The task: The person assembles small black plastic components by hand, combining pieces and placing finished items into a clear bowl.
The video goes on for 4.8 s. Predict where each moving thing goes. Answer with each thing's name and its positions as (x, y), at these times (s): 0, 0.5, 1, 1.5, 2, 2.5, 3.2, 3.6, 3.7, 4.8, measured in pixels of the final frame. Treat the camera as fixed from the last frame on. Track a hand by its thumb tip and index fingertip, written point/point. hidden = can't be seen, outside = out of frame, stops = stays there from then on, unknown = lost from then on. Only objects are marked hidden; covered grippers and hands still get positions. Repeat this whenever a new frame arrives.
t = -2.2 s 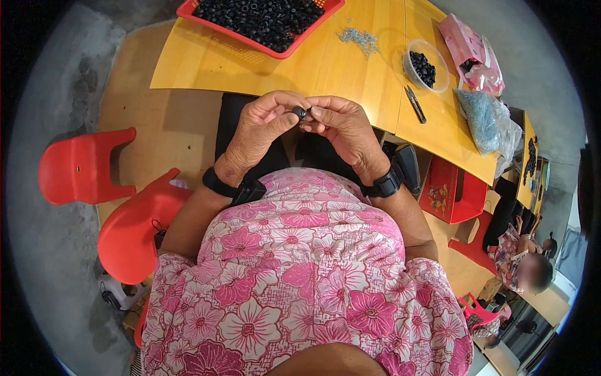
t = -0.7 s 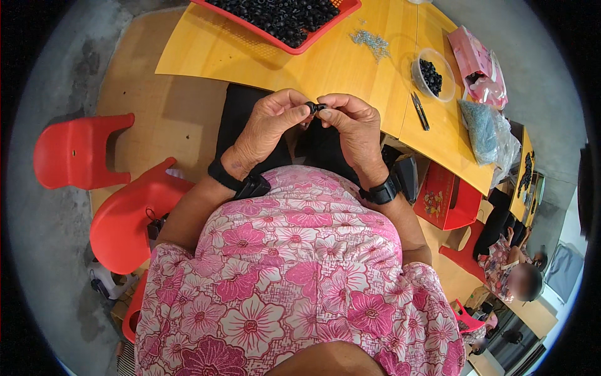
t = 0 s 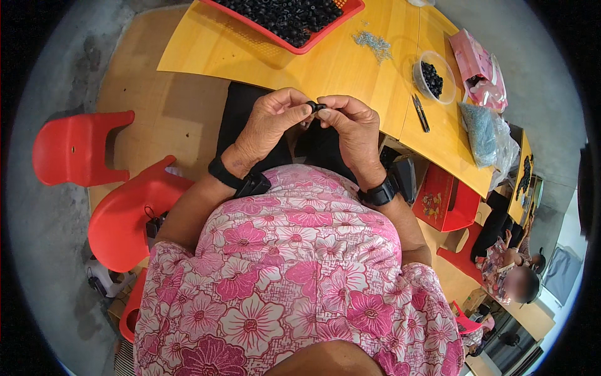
right hand: (322, 112)/(321, 102) (320, 112)/(319, 103) (317, 113)/(315, 103) (319, 110)/(314, 102) (325, 105)/(311, 109) (326, 107)/(312, 113) (323, 99)/(309, 108) (322, 99)/(308, 110) (323, 99)/(309, 110) (322, 102)/(305, 104)

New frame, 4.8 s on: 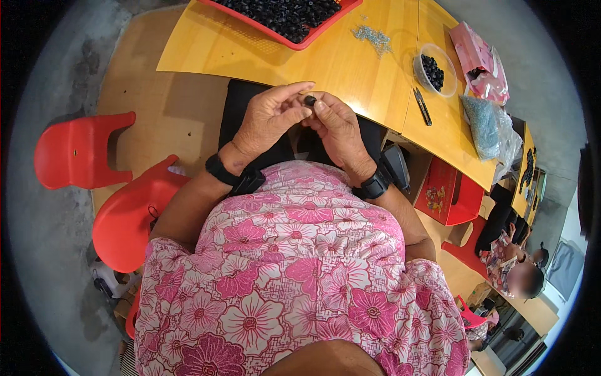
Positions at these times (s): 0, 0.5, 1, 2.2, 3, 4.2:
black plastic ring housing: (310, 101) (310, 105) (313, 102) (360, 82) hidden hidden
left hand: (307, 109)/(310, 92) (316, 118)/(318, 93) (317, 116)/(319, 90) (297, 109)/(306, 89) (285, 108)/(294, 96) (283, 103)/(292, 94)
right hand: (323, 97)/(306, 100) (314, 112)/(309, 105) (317, 110)/(311, 103) (360, 91)/(353, 78) (361, 27)/(359, 15) (315, 21)/(316, 19)

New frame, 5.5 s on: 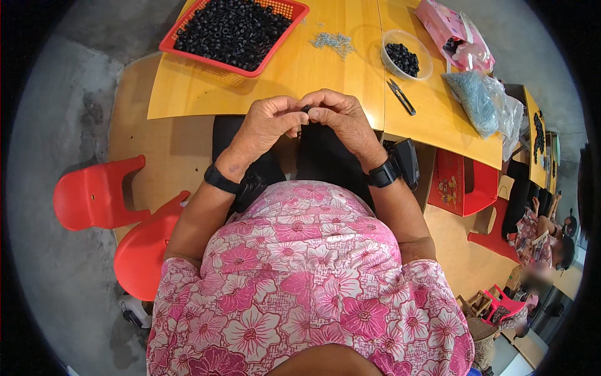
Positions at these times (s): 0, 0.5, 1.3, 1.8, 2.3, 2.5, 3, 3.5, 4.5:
black plastic ring housing: (306, 109) (297, 125) (289, 123) (284, 116) (296, 123) (293, 123) (290, 123) (286, 121) (288, 126)
small metal spring: hidden hidden hidden hidden (303, 108) (298, 109) (291, 110) (299, 108) (291, 126)
left hand: (303, 118)/(306, 114) (294, 128)/(299, 126) (285, 125)/(289, 123) (285, 121)/(290, 117) (294, 130)/(298, 120) (293, 130)/(295, 119) (288, 128)/(288, 117) (288, 128)/(287, 116) (286, 133)/(283, 124)
right hand: (311, 112)/(300, 106) (342, 79)/(336, 78) (344, 64)/(352, 66) (333, 84)/(336, 87) (306, 108)/(304, 122) (305, 107)/(302, 122) (300, 110)/(291, 117) (308, 104)/(303, 109) (303, 131)/(299, 124)

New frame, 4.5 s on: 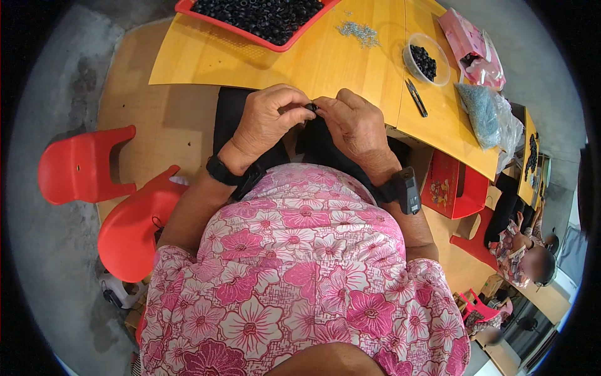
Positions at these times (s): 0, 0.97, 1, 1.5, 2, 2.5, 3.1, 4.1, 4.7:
small black plastic insert: hidden hidden hidden (339, 96) (330, 101) (323, 102) (318, 102) (313, 105) (312, 108)
right hand: (326, 114)/(323, 107) (320, 111)/(316, 98) (322, 107)/(318, 95) (348, 91)/(336, 88) (343, 92)/(328, 97) (334, 99)/(320, 94) (326, 100)/(316, 94) (319, 103)/(310, 98) (316, 108)/(311, 102)

